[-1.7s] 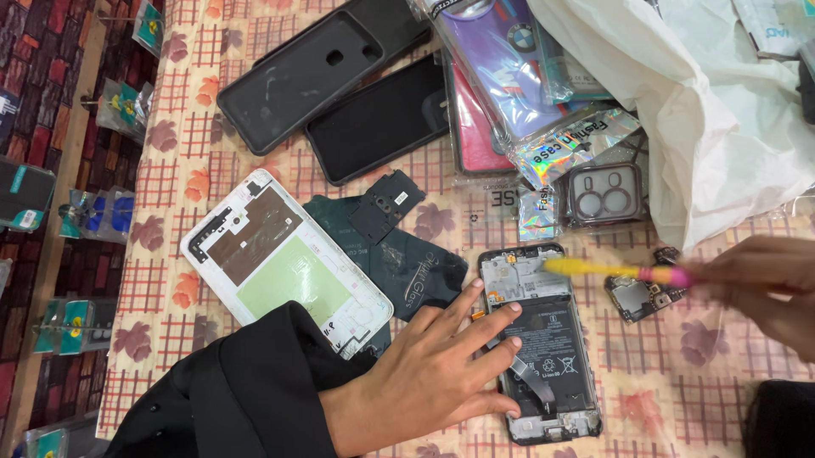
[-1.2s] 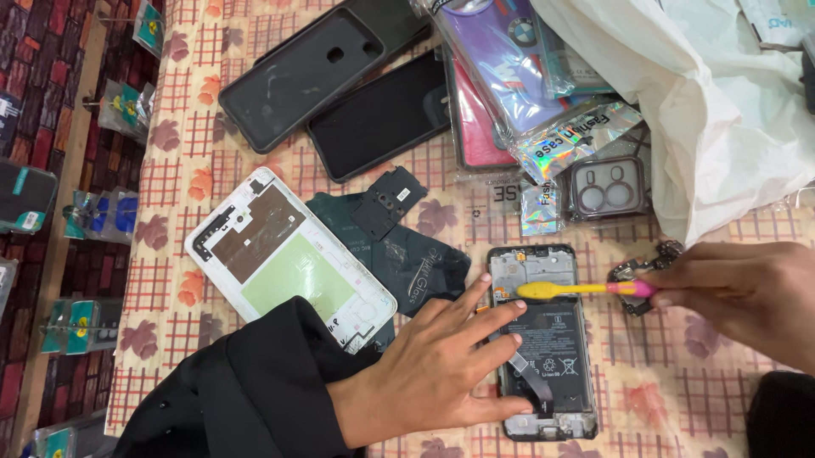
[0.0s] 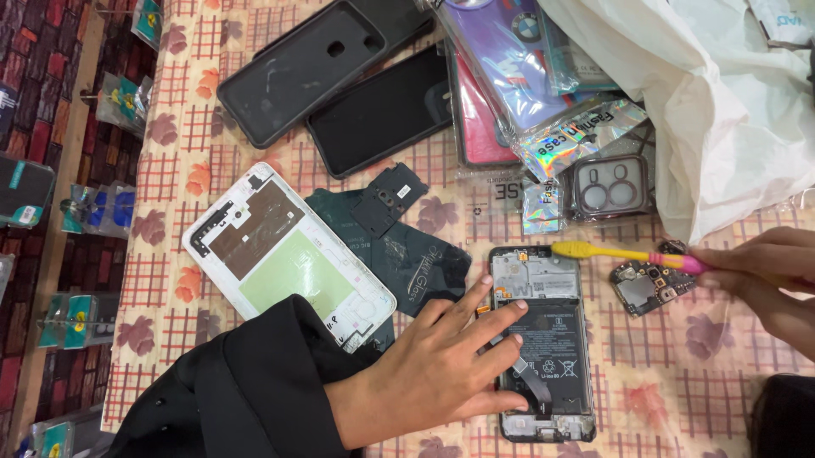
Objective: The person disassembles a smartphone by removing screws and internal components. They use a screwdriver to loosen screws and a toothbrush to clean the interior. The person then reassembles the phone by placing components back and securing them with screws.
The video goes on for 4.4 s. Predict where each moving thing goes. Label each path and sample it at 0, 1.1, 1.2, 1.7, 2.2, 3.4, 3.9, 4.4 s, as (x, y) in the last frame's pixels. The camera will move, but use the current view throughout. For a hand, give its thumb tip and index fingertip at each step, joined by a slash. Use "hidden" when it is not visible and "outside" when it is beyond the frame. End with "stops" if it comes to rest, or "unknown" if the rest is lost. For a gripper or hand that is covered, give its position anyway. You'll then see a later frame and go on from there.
yellow and pink toothbrush: (666, 260) (642, 280) (635, 273) (625, 273) (612, 272) (625, 292) (656, 272) (641, 296)
right hand: (702, 283)/(691, 263) (683, 289)/(664, 264) (677, 296)/(659, 275) (666, 294)/(645, 275) (661, 298)/(642, 285) (679, 323)/(656, 287) (693, 293)/(686, 274) (682, 306)/(671, 284)

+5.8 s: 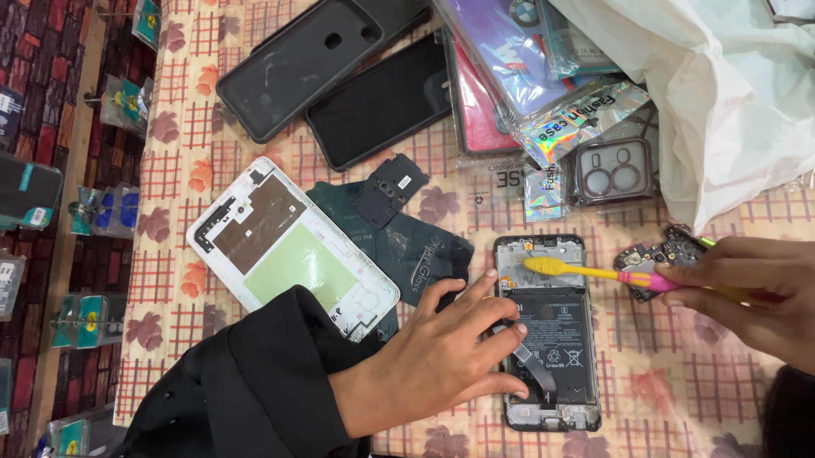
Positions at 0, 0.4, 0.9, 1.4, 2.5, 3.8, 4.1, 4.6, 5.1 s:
yellow and pink toothbrush: (639, 279) (640, 255) (608, 263) (621, 265) (614, 271) (661, 287) (671, 287) (648, 299) (643, 305)
right hand: (689, 285)/(671, 259) (670, 287)/(662, 260) (663, 289)/(650, 261) (650, 290)/(632, 257) (670, 293)/(656, 267) (683, 303)/(659, 284) (681, 305)/(663, 282) (680, 308)/(665, 281) (687, 315)/(674, 288)

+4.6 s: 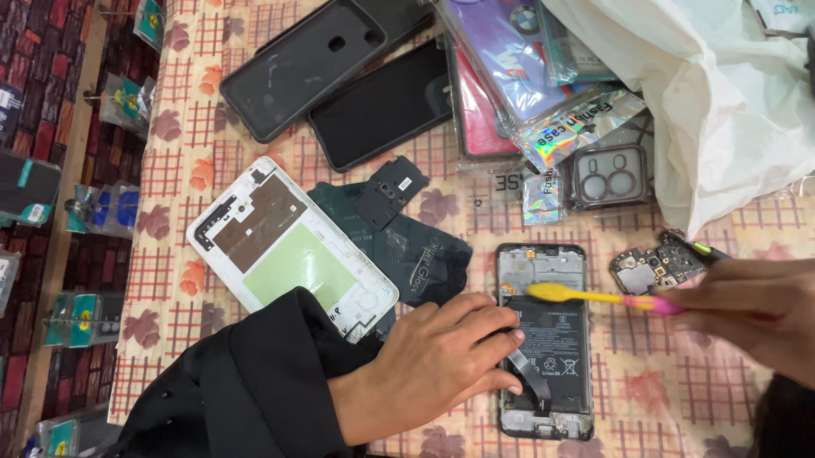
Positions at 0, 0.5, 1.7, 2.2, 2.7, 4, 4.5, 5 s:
yellow and pink toothbrush: (643, 302) (638, 308) (790, 228) (811, 206) (748, 244) stops
phone motherboard: (653, 267) (653, 267) (653, 267) (653, 267) (654, 272) (539, 269) stops
left hand: (516, 391)/(512, 339) (514, 393)/(511, 341) (513, 392)/(513, 338) (511, 393)/(513, 339) (514, 394)/(514, 338) (510, 383)/(516, 340) (511, 381)/(514, 338) (516, 378)/(502, 293)
right hand: (674, 311)/(659, 284) (680, 318)/(668, 291) (765, 272)/(751, 250) (772, 252)/(758, 222) (664, 308)/(645, 247) (548, 297)/(539, 242) (541, 299)/(531, 248) (553, 303)/(544, 282)

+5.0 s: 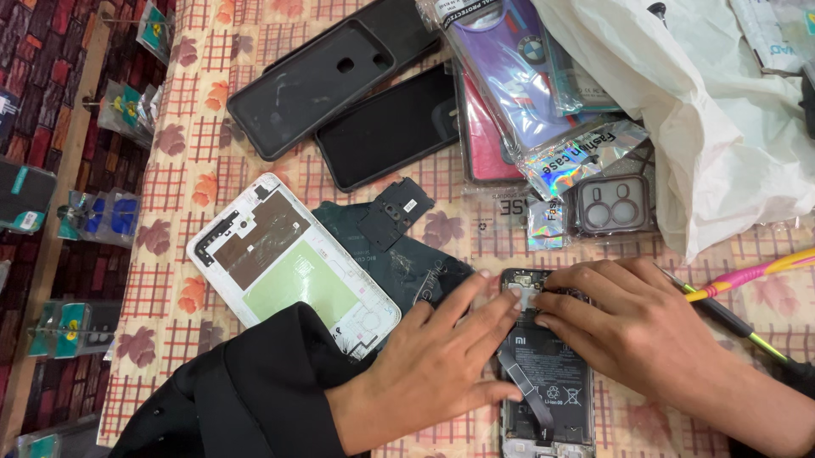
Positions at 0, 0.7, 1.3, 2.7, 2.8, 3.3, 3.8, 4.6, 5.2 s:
yellow and pink toothbrush: (741, 277) (717, 280) (719, 273) (710, 258) stops
black plastic motherboard cover: (395, 214) (395, 214) (406, 210) (489, 237) (526, 266) (459, 234) (450, 237) stops
black and green screwdriver: (736, 326) (736, 326) (736, 326) (685, 336) (691, 350) (677, 353) (625, 358) (646, 380) (647, 384)
left hand: (518, 400)/(505, 314) (482, 320)/(486, 278) (459, 266)/(457, 265) (476, 270)/(478, 202) (506, 301)/(515, 229) (469, 294)/(478, 252) (534, 309)/(530, 299) (535, 342)/(538, 338) (527, 336)/(544, 323)
right hand: (555, 325)/(545, 304) (732, 290)/(723, 267) (755, 331)/(749, 318) (725, 356)/(662, 334) (708, 360)/(663, 340) (648, 355)/(649, 335) (609, 357)/(600, 327) (609, 352)/(572, 332) (600, 364)/(571, 323)

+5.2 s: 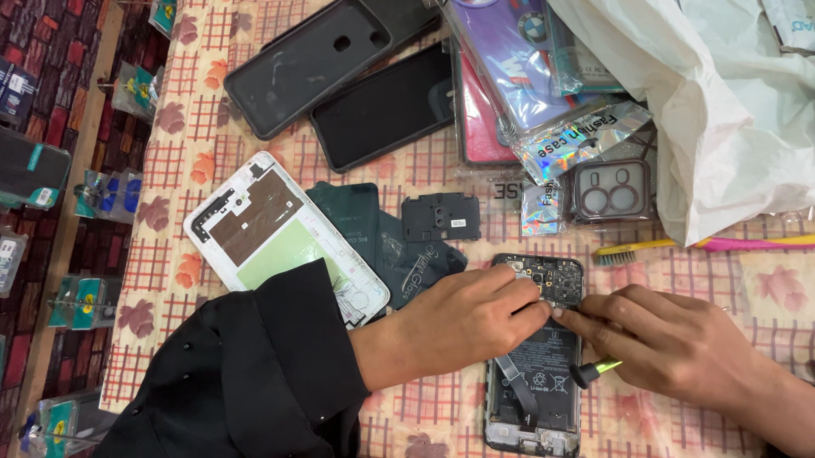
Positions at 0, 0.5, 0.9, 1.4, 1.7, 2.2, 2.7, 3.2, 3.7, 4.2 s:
black and green screwdriver: (616, 364) (617, 364) (618, 378) (625, 399) (618, 409) (610, 427) stops
left hand: (518, 321)/(536, 308) (518, 322)/(548, 301) (521, 322)/(544, 302) (523, 326)/(510, 329) (508, 335)/(538, 309) (508, 314)/(476, 288) (502, 318)/(495, 312) (486, 331)/(464, 327) (482, 332)/(493, 307) (499, 328)/(487, 303)
right hand: (594, 351)/(565, 309) (593, 351)/(566, 314) (606, 350)/(563, 325) (611, 381)/(561, 358) (601, 395)/(554, 370) (600, 434)/(539, 384) (593, 427)/(536, 385) (595, 435)/(537, 383) (595, 436)/(538, 387) (593, 429)/(537, 378)

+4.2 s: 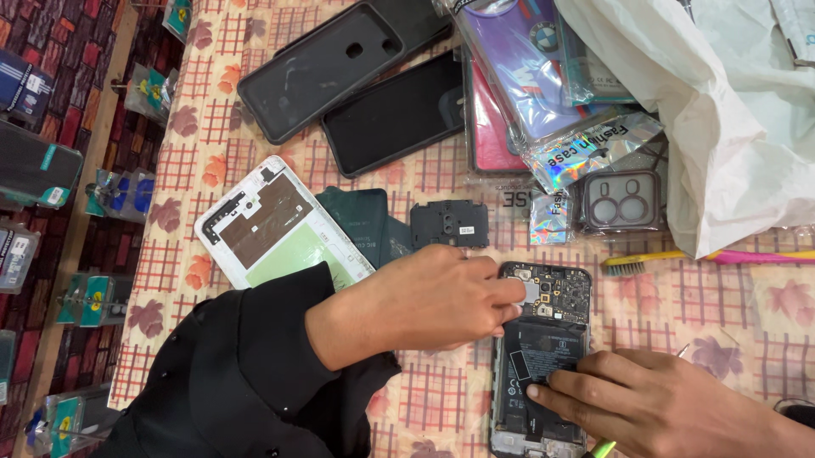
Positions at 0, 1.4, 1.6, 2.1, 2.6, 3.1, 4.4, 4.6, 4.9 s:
black plastic motherboard cover: (450, 225) (450, 225) (450, 225) (450, 225) (450, 225) (447, 225) (547, 296) stops
black and green screwdriver: (614, 435) (670, 366) (671, 365) (608, 441) (665, 410) (725, 377) (553, 421) stops
left hand: (505, 334)/(494, 309) (496, 320)/(478, 311) (492, 322)/(480, 310) (498, 323)/(470, 318) (501, 347)/(464, 329) (436, 261)/(427, 205) (533, 333)/(530, 268) (538, 335)/(532, 267) (533, 331)/(558, 261)
right hand: (599, 439)/(543, 386) (576, 437)/(533, 391) (577, 439)/(533, 394) (571, 438)/(533, 392) (608, 426)/(573, 398) (643, 355)/(668, 326) (608, 430)/(565, 416) (611, 425)/(568, 423) (608, 421)/(569, 432)

